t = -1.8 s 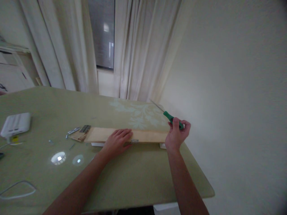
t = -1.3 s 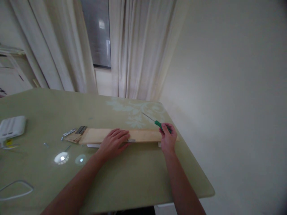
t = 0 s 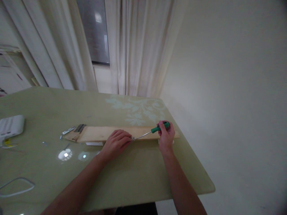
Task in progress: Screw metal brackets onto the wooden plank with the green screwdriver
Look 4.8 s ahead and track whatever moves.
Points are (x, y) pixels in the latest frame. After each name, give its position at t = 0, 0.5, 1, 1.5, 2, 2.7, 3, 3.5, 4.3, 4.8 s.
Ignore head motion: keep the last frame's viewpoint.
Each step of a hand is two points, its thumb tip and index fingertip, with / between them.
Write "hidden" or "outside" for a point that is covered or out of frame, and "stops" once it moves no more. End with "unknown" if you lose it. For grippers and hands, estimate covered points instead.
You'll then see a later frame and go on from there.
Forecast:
green-handled screwdriver: (154, 130) (151, 131) (150, 132) (148, 137) (145, 137) (147, 140) (152, 123) (153, 120) (154, 125) (161, 156)
left hand: (130, 141)/(131, 141) (129, 142)/(129, 143) (128, 142)/(127, 142) (129, 142)/(127, 143) (129, 142)/(126, 143) (129, 142)/(128, 142) (128, 141)/(128, 141) (128, 141)/(129, 139) (130, 141)/(134, 138) (130, 140)/(131, 140)
right hand: (160, 121)/(162, 123) (157, 123)/(159, 123) (157, 123)/(160, 123) (153, 130)/(157, 125) (152, 134)/(157, 127) (154, 139)/(158, 135) (157, 122)/(162, 125) (156, 124)/(159, 125) (155, 124)/(150, 122) (163, 160)/(166, 156)

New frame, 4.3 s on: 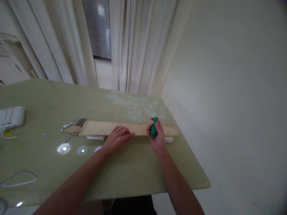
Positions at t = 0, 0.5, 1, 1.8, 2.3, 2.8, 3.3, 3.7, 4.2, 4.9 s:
green-handled screwdriver: (155, 122) (160, 153) (158, 150) (159, 151) (162, 149) (167, 146) stops
left hand: (130, 136)/(134, 134) (130, 136)/(132, 136) (131, 136)/(130, 137) (128, 133)/(126, 135) (125, 135)/(129, 133) (126, 137)/(128, 136) (126, 137)/(128, 137) (125, 137)/(128, 136) (127, 137)/(128, 136) (129, 136)/(131, 133)
right hand: (156, 121)/(151, 119) (162, 156)/(165, 152) (160, 150)/(159, 147) (166, 160)/(165, 153) (135, 140)/(134, 134) (133, 139)/(131, 136) (133, 138)/(132, 136) (135, 138)/(132, 136) (133, 137)/(133, 137) (132, 136)/(131, 134)

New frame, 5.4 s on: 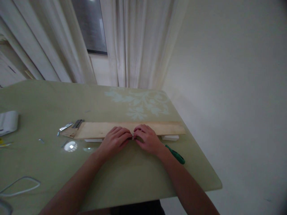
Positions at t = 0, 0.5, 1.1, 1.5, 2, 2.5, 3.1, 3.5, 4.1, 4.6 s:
green-handled screwdriver: (169, 148) (172, 153) (177, 160) (177, 143) (134, 117) (132, 118) (130, 122) (129, 124) (126, 123) (127, 122)
left hand: (130, 139)/(131, 138) (131, 138)/(133, 136) (132, 137)/(133, 136) (132, 136)/(133, 135) (128, 136)/(127, 133) stops
right hand: (135, 138)/(134, 138) (142, 129)/(143, 127) (183, 169)/(183, 162) (193, 131)/(194, 130) (130, 105)/(137, 106) (127, 107)/(132, 108) (126, 116)/(130, 119) (128, 115)/(131, 117) (123, 113)/(125, 112) (121, 110)/(129, 108)

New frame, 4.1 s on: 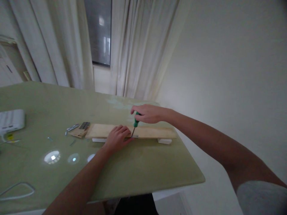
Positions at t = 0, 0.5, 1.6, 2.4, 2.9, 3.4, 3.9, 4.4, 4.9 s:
right hand: (133, 116)/(132, 116) (131, 113)/(135, 113) (134, 114)/(141, 116) (133, 112)/(141, 115) (133, 115)/(133, 114) (134, 115)/(138, 114) (137, 114)/(136, 112) (136, 116)/(131, 112) (132, 119)/(131, 113)

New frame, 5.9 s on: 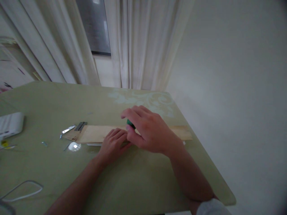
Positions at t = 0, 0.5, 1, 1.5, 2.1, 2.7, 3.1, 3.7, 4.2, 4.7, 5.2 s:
green-handled screwdriver: (130, 124) (129, 126) (133, 122) (133, 123) (138, 122) (137, 124) (134, 126) (129, 123) (136, 121) (133, 123) (134, 124)
right hand: (127, 124)/(124, 118) (120, 127)/(120, 119) (135, 120)/(121, 105) (130, 123)/(119, 114) (128, 122)/(134, 116) (133, 123)/(130, 119) (131, 128)/(124, 119) (123, 128)/(128, 118) (126, 120)/(133, 117) (130, 124)/(125, 117) (126, 124)/(127, 114)

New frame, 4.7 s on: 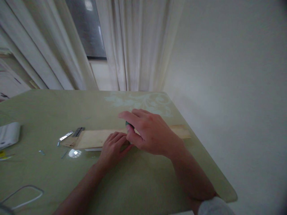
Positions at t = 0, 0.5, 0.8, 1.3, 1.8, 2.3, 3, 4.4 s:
right hand: (126, 126)/(121, 120) (122, 126)/(123, 117) (125, 125)/(123, 112) (126, 122)/(129, 117) (125, 131)/(119, 120) (121, 131)/(125, 121) (123, 129)/(120, 117) (129, 126)/(124, 118)

